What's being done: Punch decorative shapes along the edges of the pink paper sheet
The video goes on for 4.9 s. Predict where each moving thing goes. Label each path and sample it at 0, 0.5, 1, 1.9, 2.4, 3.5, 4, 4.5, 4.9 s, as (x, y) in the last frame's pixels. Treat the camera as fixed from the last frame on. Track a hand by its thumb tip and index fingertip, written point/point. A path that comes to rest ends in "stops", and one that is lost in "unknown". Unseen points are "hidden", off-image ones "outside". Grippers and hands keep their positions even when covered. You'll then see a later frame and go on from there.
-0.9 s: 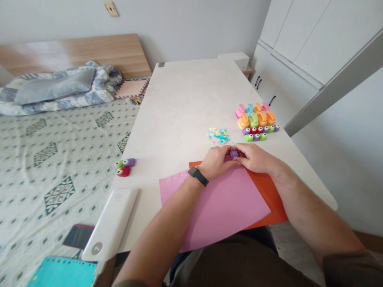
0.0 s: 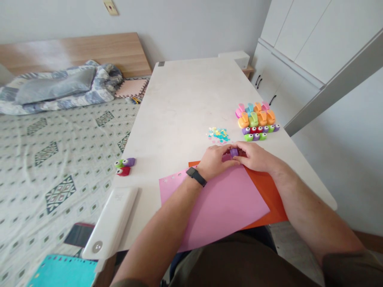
small purple craft punch with eyes: (234, 152) (233, 152) (233, 153) (233, 156) (232, 156) (230, 153) (231, 153) (227, 150) (225, 151)
left hand: (240, 162)/(236, 151) (236, 162)/(235, 149) (226, 157)/(232, 151) (233, 163)/(234, 153) (230, 163)/(233, 154) (229, 160)/(230, 153) (228, 160)/(231, 154) (228, 156)/(229, 145) (229, 156)/(228, 147)
right hand: (235, 159)/(228, 152) (233, 159)/(228, 152) (234, 161)/(236, 155) (232, 164)/(234, 159) (230, 162)/(233, 159) (227, 162)/(231, 156) (227, 162)/(231, 158) (232, 153)/(228, 152) (233, 149)/(228, 152)

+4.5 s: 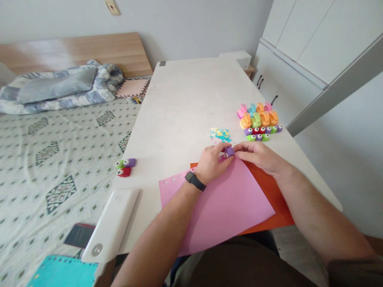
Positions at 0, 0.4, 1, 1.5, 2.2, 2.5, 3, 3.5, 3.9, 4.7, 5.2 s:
left hand: (231, 157)/(232, 146) (231, 157)/(230, 148) (233, 158)/(231, 147) (231, 158)/(230, 147) (233, 159)/(231, 148) (235, 158)/(228, 150) (231, 155)/(228, 155) (228, 155)/(228, 156) (228, 153)/(224, 161) (229, 157)/(232, 152) (227, 154)/(232, 154)
right hand: (235, 155)/(230, 153) (236, 150)/(230, 153) (237, 149)/(232, 153) (236, 149)/(232, 154) (233, 150)/(231, 155) (233, 148)/(230, 153) (233, 147)/(231, 154) (232, 148)/(231, 155) (232, 149)/(233, 156) (230, 158)/(230, 157) (230, 161)/(238, 161)

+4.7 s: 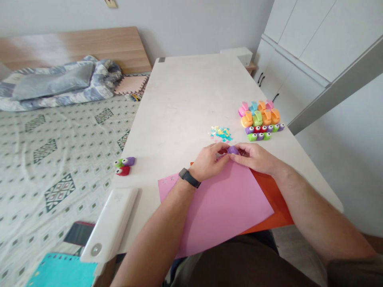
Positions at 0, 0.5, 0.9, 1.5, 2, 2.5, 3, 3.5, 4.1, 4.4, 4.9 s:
right hand: (231, 157)/(231, 156) (231, 160)/(239, 160) (232, 160)/(240, 159) (232, 162)/(239, 160) (231, 161)/(239, 159) (232, 163)/(238, 160) (232, 159)/(240, 158) (232, 159)/(235, 155) (233, 157)/(231, 154) (235, 151)/(232, 154) (232, 152)/(228, 153)

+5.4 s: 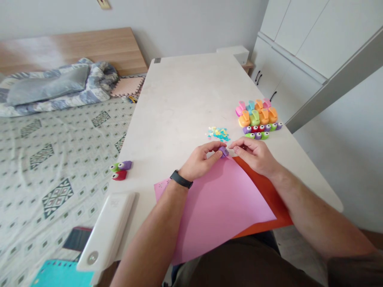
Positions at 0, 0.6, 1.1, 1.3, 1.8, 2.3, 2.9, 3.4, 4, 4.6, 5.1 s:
left hand: (224, 152)/(228, 146) (224, 155)/(229, 151) (226, 154)/(229, 151) (226, 154)/(228, 150) (227, 152)/(224, 150) (227, 159)/(226, 149) (227, 158)/(224, 149) (226, 158)/(226, 150) (225, 158)/(227, 150) (226, 157)/(226, 148) (230, 159)/(224, 150)
right hand: (234, 149)/(230, 148) (233, 156)/(228, 156) (233, 157)/(227, 158) (232, 157)/(227, 158) (230, 159)/(229, 156) (231, 157)/(230, 156) (233, 157)/(233, 159) (233, 158)/(235, 160) (233, 159)/(236, 159) (231, 155)/(231, 155) (229, 151)/(229, 155)

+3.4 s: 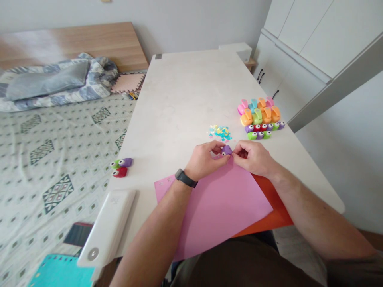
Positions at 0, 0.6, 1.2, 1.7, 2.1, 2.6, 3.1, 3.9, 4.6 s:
right hand: (235, 157)/(237, 158) (235, 158)/(237, 158) (233, 154)/(233, 154) (231, 150)/(231, 153) (232, 148)/(232, 153) (231, 148)/(232, 154) (231, 148)/(232, 154) (228, 156)/(229, 153) (227, 155)/(226, 145)

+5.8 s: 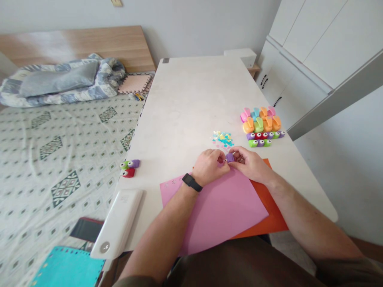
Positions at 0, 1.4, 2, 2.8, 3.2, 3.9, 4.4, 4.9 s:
left hand: (224, 164)/(224, 162) (227, 161)/(230, 156) (227, 161)/(232, 154) (227, 159)/(231, 156) (230, 161)/(231, 156) (230, 161)/(233, 160) (230, 159)/(233, 156) (230, 158)/(233, 156)
right hand: (229, 164)/(228, 154) (231, 162)/(229, 152) (231, 160)/(230, 152) (231, 162)/(230, 159) (232, 163)/(237, 164) stops

